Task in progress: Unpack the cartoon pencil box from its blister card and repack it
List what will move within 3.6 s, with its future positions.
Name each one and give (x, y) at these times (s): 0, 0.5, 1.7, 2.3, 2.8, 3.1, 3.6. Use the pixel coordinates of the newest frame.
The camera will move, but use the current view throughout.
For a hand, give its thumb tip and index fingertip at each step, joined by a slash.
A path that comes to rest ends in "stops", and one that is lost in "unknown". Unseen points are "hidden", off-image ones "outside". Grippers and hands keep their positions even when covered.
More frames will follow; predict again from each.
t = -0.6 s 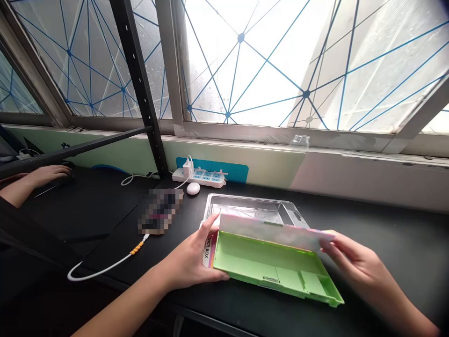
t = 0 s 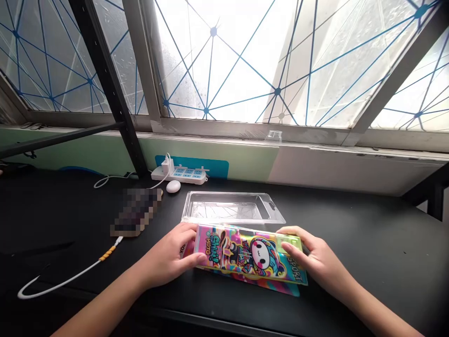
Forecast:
colorful cartoon pencil box: (249, 255) (249, 251) (252, 251) (257, 246) (237, 195) (229, 198) (229, 202)
left hand: (206, 256)/(208, 243) (206, 272)/(205, 222) (213, 256)/(212, 221) (208, 268)/(207, 217) (213, 204)/(204, 176) (206, 202)/(201, 185) (205, 204)/(198, 186)
right hand: (284, 245)/(278, 238) (274, 241)/(271, 238) (311, 319)/(296, 246) (301, 268)/(296, 229) (266, 217)/(270, 194) (254, 211)/(254, 193) (253, 223)/(250, 199)

